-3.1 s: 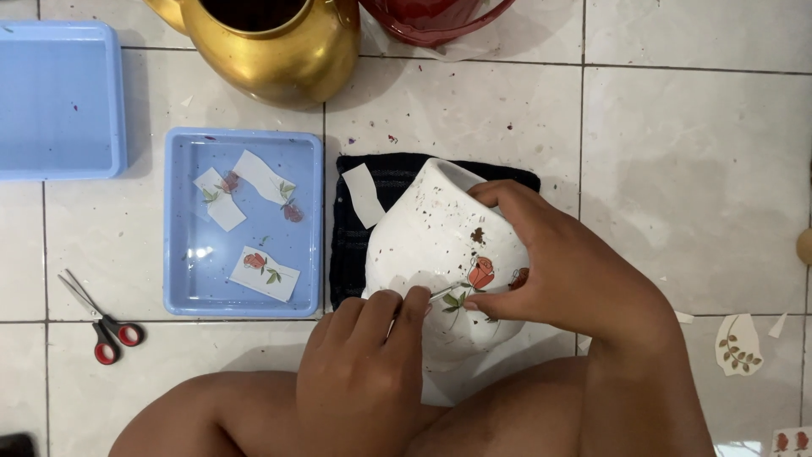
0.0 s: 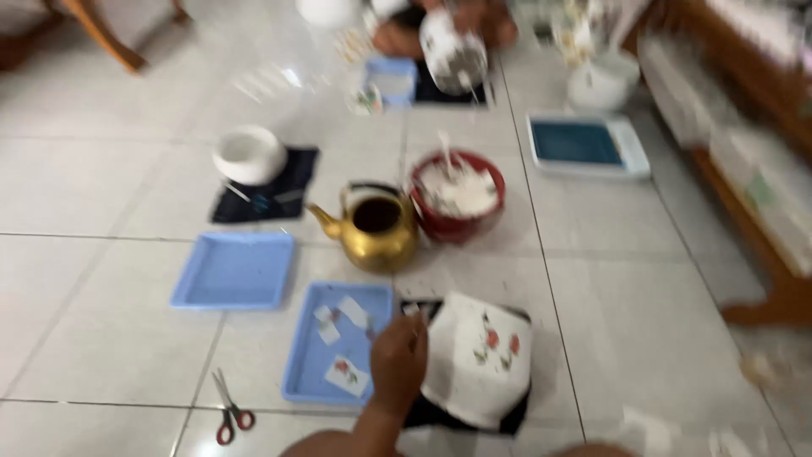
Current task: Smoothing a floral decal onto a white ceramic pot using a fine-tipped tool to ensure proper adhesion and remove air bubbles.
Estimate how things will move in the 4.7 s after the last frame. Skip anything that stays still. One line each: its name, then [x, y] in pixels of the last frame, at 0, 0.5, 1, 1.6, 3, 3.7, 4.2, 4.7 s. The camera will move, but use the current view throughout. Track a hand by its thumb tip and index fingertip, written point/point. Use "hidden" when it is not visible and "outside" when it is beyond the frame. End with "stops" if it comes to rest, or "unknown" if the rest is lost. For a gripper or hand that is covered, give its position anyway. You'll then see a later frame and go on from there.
white ceramic pot with rose decals: [477, 359] [483, 296] [478, 318] [482, 317] [473, 321] [472, 321] [472, 321] [475, 313]
thin fine-tipped metal tool: [420, 314] [452, 280] [457, 278] [473, 304] [473, 307] [472, 305] stops
left hand: [423, 324]/[421, 331] [443, 292]/[447, 275] [448, 291]/[453, 277] [459, 311]/[465, 300] [461, 315]/[464, 300] [458, 310]/[461, 301] stops

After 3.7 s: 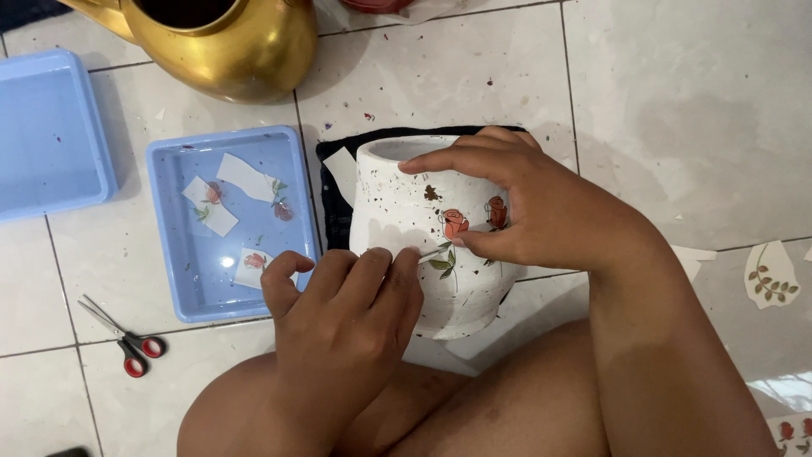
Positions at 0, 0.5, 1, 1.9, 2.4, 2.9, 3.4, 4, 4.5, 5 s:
thin fine-tipped metal tool: [429, 254] [428, 257] [423, 248] [431, 271] [437, 273] [435, 273] [433, 273] [433, 272] [431, 276] [430, 280]
left hand: [404, 265]/[407, 251] [406, 265]/[407, 250] [397, 266]/[405, 242] [424, 296]/[417, 269] [431, 300]/[424, 275] [431, 298]/[423, 272] [430, 295]/[422, 271] [429, 295]/[419, 271] [427, 297]/[415, 275] [426, 304]/[417, 288]
right hand: [467, 237]/[413, 174] [464, 239]/[412, 175] [480, 209]/[429, 134] [468, 241]/[411, 179] [463, 240]/[408, 178] [466, 244]/[402, 175] [466, 243]/[401, 169] stops

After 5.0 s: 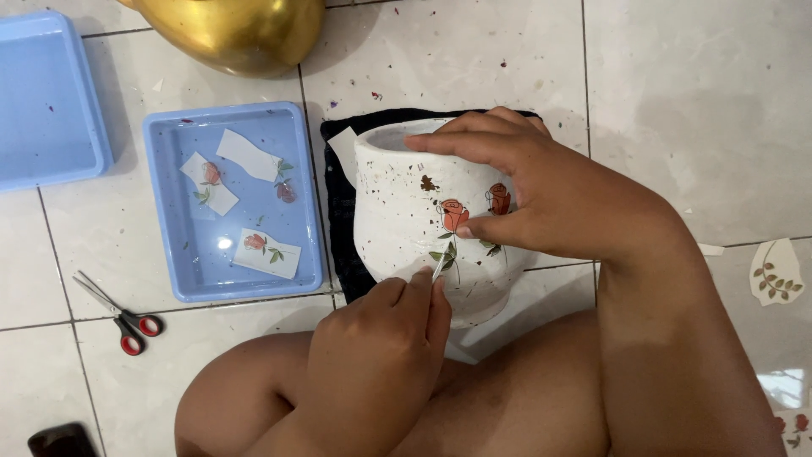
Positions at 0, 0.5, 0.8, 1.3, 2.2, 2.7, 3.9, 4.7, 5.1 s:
thin fine-tipped metal tool: [439, 268] [438, 271] [433, 271] [441, 274] [413, 240] [444, 258] [445, 256] [442, 258] [436, 254]
left hand: [434, 292]/[425, 276] [434, 294]/[424, 279] [430, 293]/[421, 277] [432, 295]/[426, 277] [401, 269]/[402, 237] [431, 301]/[431, 255] [431, 297]/[432, 250] [421, 329]/[426, 254] [414, 326]/[418, 250]
right hand: [475, 235]/[409, 149] [475, 236]/[411, 150] [475, 235]/[412, 154] [475, 231]/[415, 157] stops

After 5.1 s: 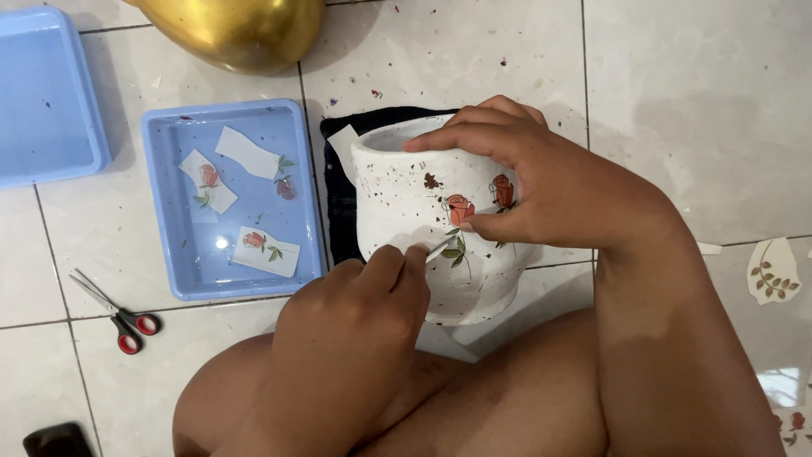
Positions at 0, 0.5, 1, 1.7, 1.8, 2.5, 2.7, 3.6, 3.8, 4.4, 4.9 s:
thin fine-tipped metal tool: [435, 251] [432, 243] [428, 239] [419, 238] [418, 237] [433, 242] stops
left hand: [413, 324]/[417, 247] [389, 277]/[407, 237] [384, 263]/[401, 231] [381, 257]/[393, 229] [380, 261]/[393, 230] [412, 260]/[412, 241] [414, 258]/[410, 237] [415, 259]/[409, 240] [416, 258]/[410, 239] [414, 259]/[409, 241] [412, 263]/[406, 246]

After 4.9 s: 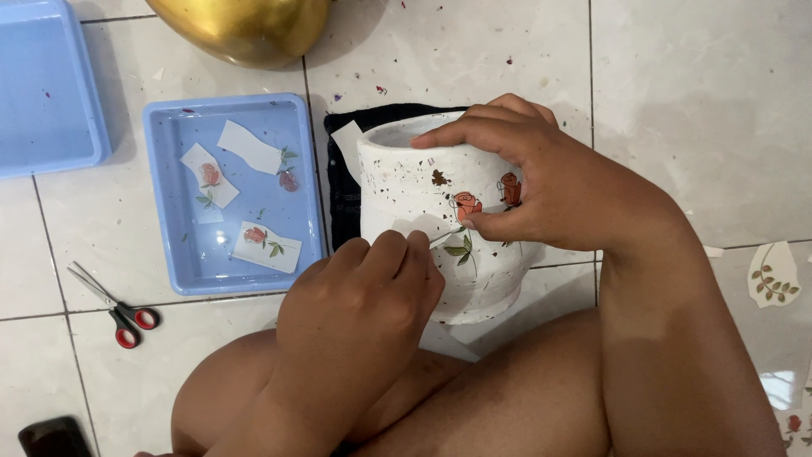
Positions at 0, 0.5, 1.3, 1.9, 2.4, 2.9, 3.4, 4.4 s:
thin fine-tipped metal tool: [440, 239] [439, 240] [432, 247] [436, 256] [443, 259] [428, 249] [433, 259] [432, 251]
left hand: [418, 261]/[413, 243] [417, 261]/[410, 244] [418, 278]/[410, 253] [419, 289]/[409, 285] [438, 294]/[423, 309] [421, 287]/[405, 304] [425, 298]/[408, 315] [411, 305]/[412, 255]

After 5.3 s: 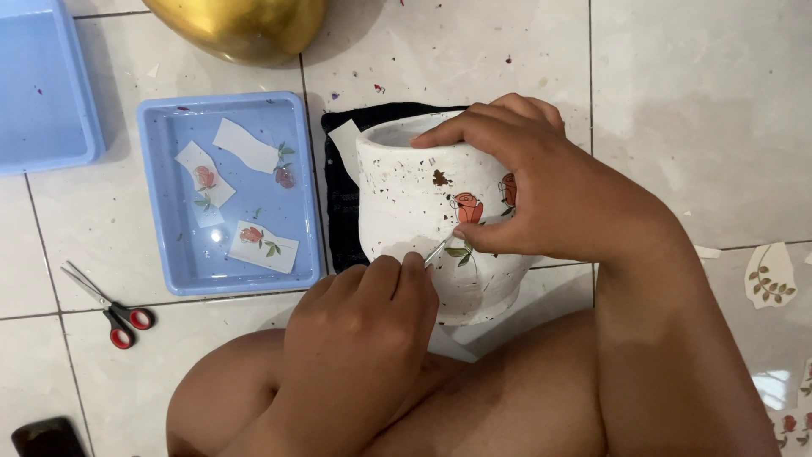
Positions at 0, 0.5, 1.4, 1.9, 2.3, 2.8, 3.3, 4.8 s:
thin fine-tipped metal tool: [434, 254] [435, 251] [432, 251] [425, 252] [429, 248] [427, 245] [411, 235] [402, 227]
left hand: [416, 282]/[412, 275] [413, 297]/[414, 254] [418, 301]/[410, 258] [406, 285]/[401, 277] [411, 267]/[403, 268] [412, 262]/[402, 257] [398, 251]/[389, 246] [375, 242]/[373, 241]
right hand: [479, 228]/[425, 150] [484, 230]/[424, 148] [483, 229]/[425, 151] [479, 226]/[423, 151] [493, 223]/[421, 153] [478, 223]/[421, 152] [472, 217]/[426, 147] [471, 182]/[440, 146]

